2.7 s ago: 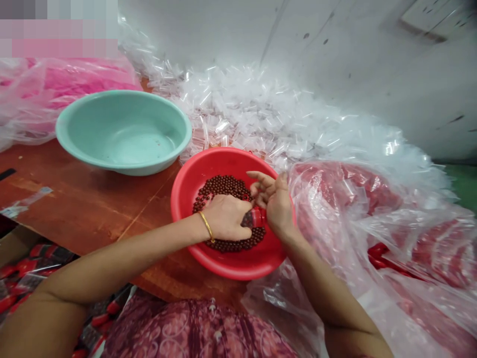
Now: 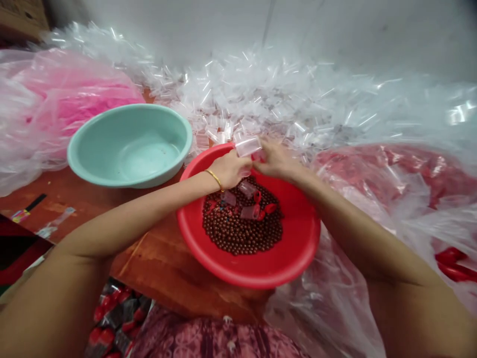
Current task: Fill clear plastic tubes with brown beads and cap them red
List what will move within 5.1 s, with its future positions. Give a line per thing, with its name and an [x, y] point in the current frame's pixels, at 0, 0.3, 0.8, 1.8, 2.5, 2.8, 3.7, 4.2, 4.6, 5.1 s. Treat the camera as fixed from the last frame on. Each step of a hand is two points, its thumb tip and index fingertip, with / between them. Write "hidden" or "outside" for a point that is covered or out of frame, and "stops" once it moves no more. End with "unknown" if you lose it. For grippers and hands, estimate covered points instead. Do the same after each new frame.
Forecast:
bunch of empty clear tubes: [246, 151] [232, 176] [232, 181] stops
clear plastic tube of brown beads: hidden hidden hidden hidden [269, 214] [272, 211] [260, 210] [260, 216] [273, 251] [265, 244]
red cap: hidden hidden hidden [266, 215] [326, 200] [305, 201] [271, 206] [269, 214] [273, 226] [277, 243]
left hand: [244, 172]/[248, 169] [218, 192]/[223, 191] [225, 213]/[225, 216] [257, 231]/[254, 226] [267, 223]/[271, 205] [267, 218]/[275, 201] [266, 217]/[265, 208] [267, 227]/[259, 216] [271, 252]/[265, 234] [265, 246]/[259, 236]

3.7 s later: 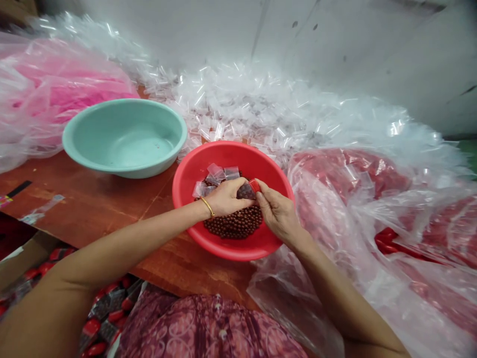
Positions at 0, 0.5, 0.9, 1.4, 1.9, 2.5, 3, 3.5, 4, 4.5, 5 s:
clear plastic tube of brown beads: [245, 191] [246, 197] [255, 224] [249, 218] [155, 210] [139, 211] [109, 217] stops
red cap: [254, 186] [253, 193] [255, 203] [258, 216] [164, 201] [148, 202] [117, 207] stops
clear plastic tube of brown beads: hidden hidden hidden hidden hidden hidden [203, 189] [222, 198] [245, 202] [259, 184] [249, 187]
red cap: hidden hidden hidden hidden [241, 190] [240, 194] [250, 187] [252, 184] [265, 174] [283, 167] [272, 167]
left hand: [251, 202]/[250, 195] [251, 210]/[245, 202] [254, 230]/[249, 217] [249, 225]/[245, 218] [172, 214]/[163, 196] [156, 211]/[150, 199] [200, 194]/[190, 196] [221, 203]/[215, 205] [259, 206]/[254, 208] [257, 195]/[263, 187] [257, 197]/[255, 192]
right hand: [258, 195]/[248, 179] [257, 195]/[247, 194] [259, 180]/[237, 173] [269, 172]/[238, 180] [245, 191]/[243, 188] [248, 195]/[251, 193] [257, 193]/[253, 192] [258, 191]/[252, 190] [266, 183]/[261, 181] [282, 176]/[277, 173] [270, 169]/[267, 168]

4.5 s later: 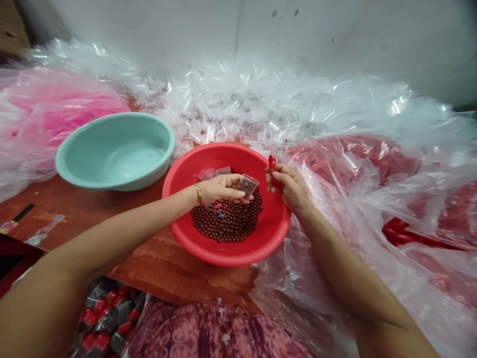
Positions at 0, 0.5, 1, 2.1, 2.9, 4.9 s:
clear plastic tube of brown beads: [247, 186] [239, 189] [236, 188] [234, 188] [245, 208] hidden
red cap: [272, 165] [258, 167] [254, 171] [241, 181] [254, 205] hidden
left hand: [246, 197]/[253, 188] [246, 200]/[246, 193] [239, 200]/[241, 192] [239, 200]/[242, 191] [242, 217]/[240, 213] [206, 203]/[203, 203]
right hand: [271, 174]/[266, 172] [254, 170]/[254, 168] [250, 169]/[256, 164] [245, 187]/[234, 179] [256, 165]/[238, 179] unknown

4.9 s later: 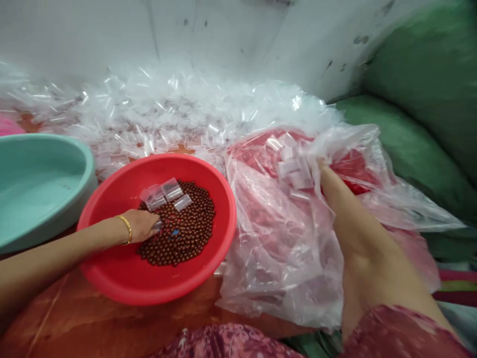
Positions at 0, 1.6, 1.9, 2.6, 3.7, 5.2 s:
bunch of red caps: hidden [343, 193] [327, 199] [188, 217] stops
clear plastic tube of brown beads: [157, 226] [202, 203] [195, 194] [167, 199] [156, 193] [160, 201]
red cap: hidden hidden hidden [189, 177] [195, 180] [176, 181]
left hand: [155, 228]/[152, 228] [208, 202]/[206, 202] [199, 204]/[199, 192] [169, 211]/[176, 194] [165, 202]/[165, 189] [168, 210]/[173, 200]

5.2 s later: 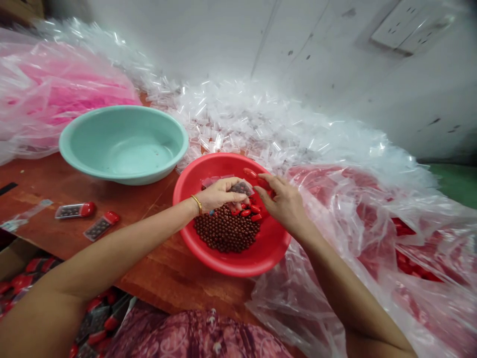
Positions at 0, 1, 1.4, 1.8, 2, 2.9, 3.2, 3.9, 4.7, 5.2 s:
red cap: [255, 178] [245, 189] [244, 190] [242, 188] [245, 192] hidden hidden hidden hidden hidden
left hand: [249, 199]/[250, 192] [247, 205]/[245, 196] [242, 207]/[243, 199] [242, 202]/[241, 198] [244, 209]/[239, 207] unknown
right hand: [256, 187]/[255, 179] [248, 192]/[236, 184] [245, 193]/[233, 187] [249, 184]/[235, 186] [274, 174]/[250, 180] [243, 190]/[235, 193] [240, 209]/[235, 208] [246, 194]/[247, 196] [247, 193]/[250, 196] [249, 191]/[251, 194]

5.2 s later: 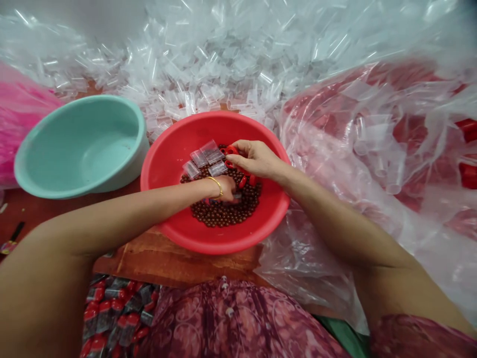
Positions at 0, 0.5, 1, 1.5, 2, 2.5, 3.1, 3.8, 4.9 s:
clear plastic tube of brown beads: [234, 198] [243, 180] [218, 165] [215, 173] [210, 171] [209, 170] [202, 167] [206, 172] [210, 179]
red cap: [232, 152] [240, 150] [237, 158] [224, 155] [227, 154] [217, 157] [212, 163] [208, 164] [209, 174]
left hand: [236, 202]/[227, 203] [242, 193]/[246, 182] [222, 170]/[223, 165] [220, 180]/[222, 175] [213, 187]/[220, 175] [220, 182]/[218, 173] [219, 172]/[215, 163] [215, 181]/[212, 166] [228, 194]/[216, 190]
right hand: [226, 157]/[231, 160] [231, 141]/[236, 147] [230, 143]/[238, 145] [218, 169]/[219, 161] [220, 155]/[221, 157] [218, 154]/[219, 158] [212, 167]/[214, 162] [214, 174]/[203, 159] [223, 184]/[210, 174]

